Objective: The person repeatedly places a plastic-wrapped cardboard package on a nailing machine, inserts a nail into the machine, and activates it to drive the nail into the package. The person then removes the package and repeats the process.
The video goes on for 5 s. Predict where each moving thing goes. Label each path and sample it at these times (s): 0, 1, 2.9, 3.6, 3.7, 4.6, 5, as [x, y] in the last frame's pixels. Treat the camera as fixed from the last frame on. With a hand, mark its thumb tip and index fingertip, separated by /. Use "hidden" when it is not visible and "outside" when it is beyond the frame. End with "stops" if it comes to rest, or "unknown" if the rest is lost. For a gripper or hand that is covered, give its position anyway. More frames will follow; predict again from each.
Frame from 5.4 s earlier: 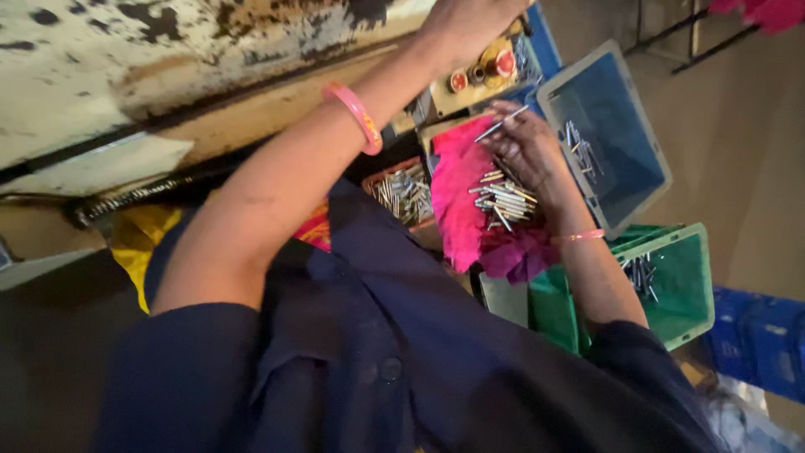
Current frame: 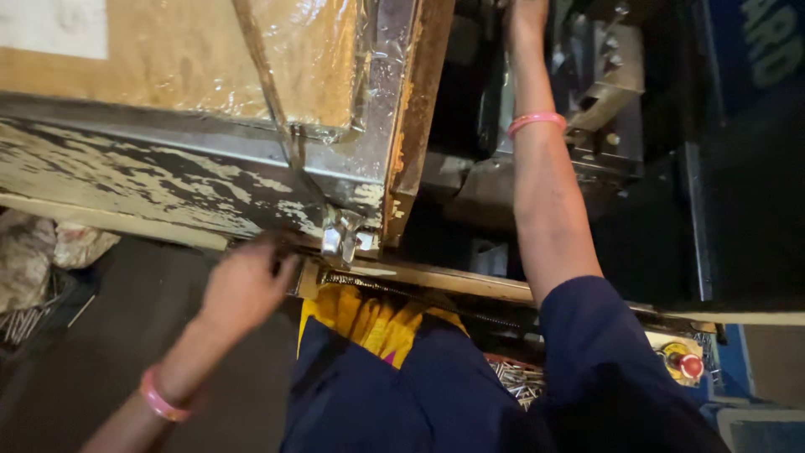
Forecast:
sliding machine door with plastic-wrapped cardboard cover: [163, 113] [371, 164] [597, 113] stops
left hand: [294, 261]/[271, 254] [433, 252]/[411, 208] unknown
right hand: outside [660, 287]/[659, 273] outside outside outside outside outside

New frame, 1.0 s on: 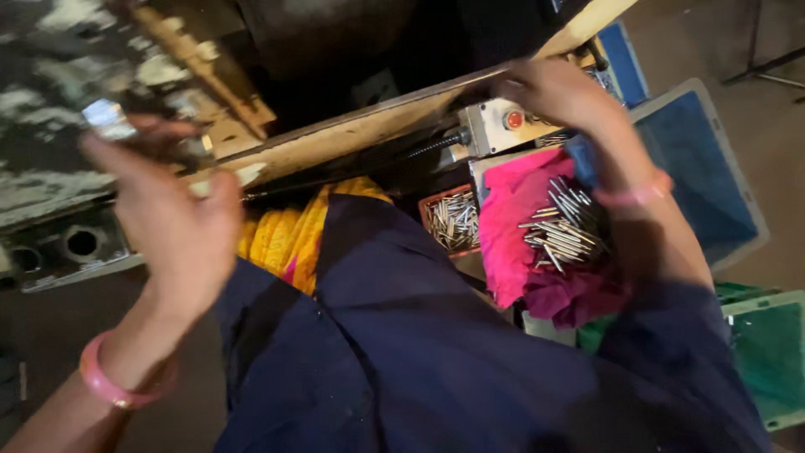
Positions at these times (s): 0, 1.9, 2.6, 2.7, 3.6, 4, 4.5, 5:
sliding machine door with plastic-wrapped cardboard cover: [76, 82] outside stops
right hand: [507, 91]/[504, 77] outside outside outside outside outside outside outside

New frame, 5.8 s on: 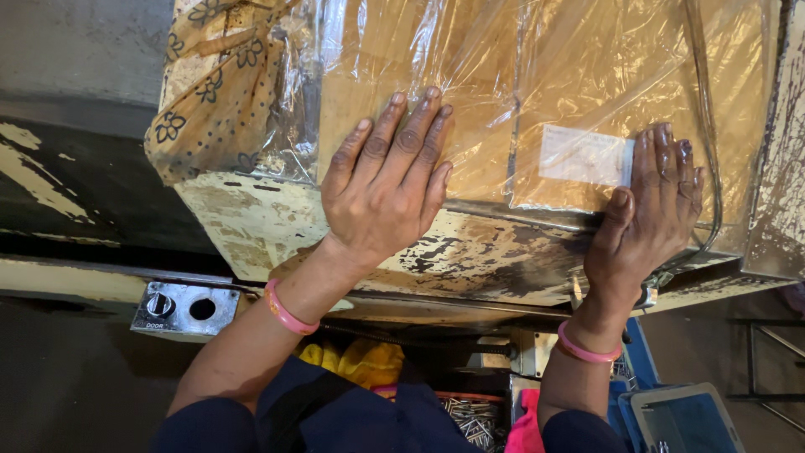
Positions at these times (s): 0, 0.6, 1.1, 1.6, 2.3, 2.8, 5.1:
right hand: [631, 189]/[640, 132] [632, 188]/[639, 132] [633, 190]/[639, 133] [631, 190]/[641, 132] [632, 190]/[640, 132] [633, 190]/[643, 133] [531, 413]/[528, 409]

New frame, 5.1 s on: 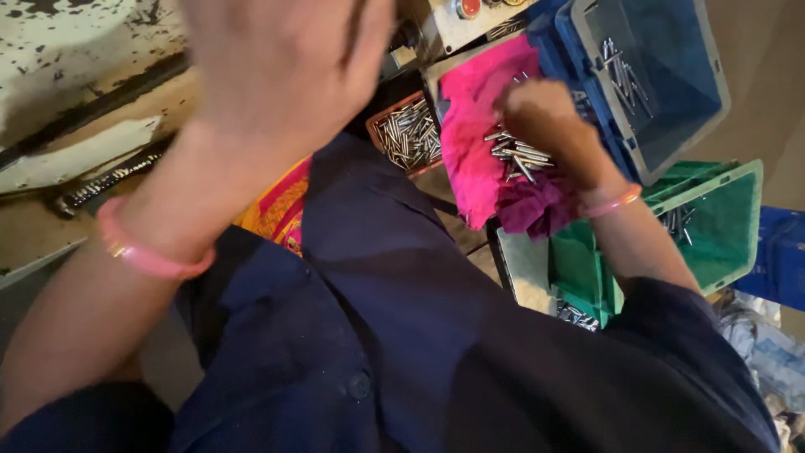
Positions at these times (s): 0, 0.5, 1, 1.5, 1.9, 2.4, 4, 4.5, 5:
sliding machine door with plastic-wrapped cardboard cover: [88, 50] [88, 50] outside hidden hidden hidden hidden hidden hidden
steel pin: hidden hidden [505, 60] outside outside hidden hidden hidden hidden
right hand: [504, 112]/[501, 109] [503, 112]/[507, 103] [515, 74]/[502, 45] outside outside unknown

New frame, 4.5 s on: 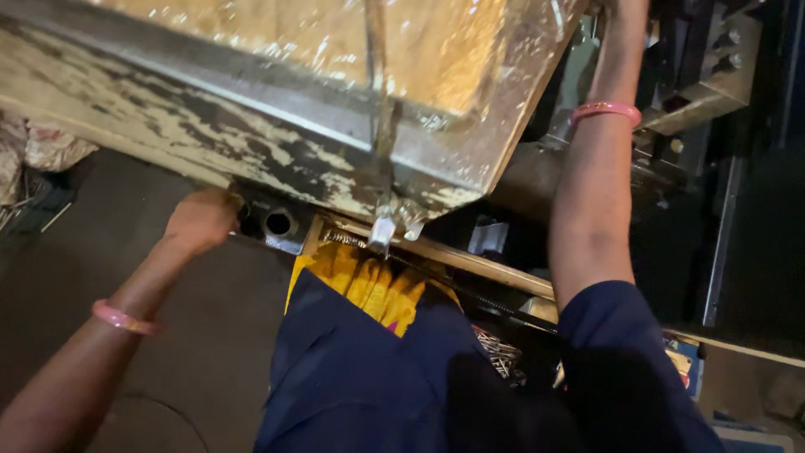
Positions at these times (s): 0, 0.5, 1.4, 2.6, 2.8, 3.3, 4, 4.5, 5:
sliding machine door with plastic-wrapped cardboard cover: [289, 82] [289, 82] [233, 36] [485, 115] [525, 128] [493, 115] [591, 106] stops
black rotary switch knob: [239, 211] [232, 214] [338, 205] stops
left hand: [236, 210]/[232, 208] [231, 201]/[240, 221] [369, 239]/[369, 208] [495, 219]/[508, 162] [608, 250]/[618, 190] [751, 269]/[761, 251] [582, 150]/[620, 83] [569, 119]/[592, 35] [601, 95]/[607, 1]

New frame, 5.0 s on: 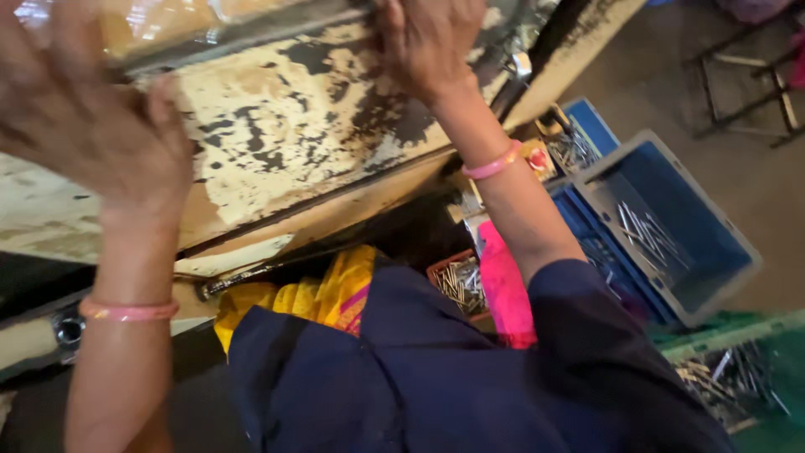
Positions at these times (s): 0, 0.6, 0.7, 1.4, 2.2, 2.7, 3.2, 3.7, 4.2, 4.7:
left hand: [158, 83]/[62, 7] [183, 101]/[108, 17] [184, 103]/[112, 22] [192, 107]/[123, 37] stops

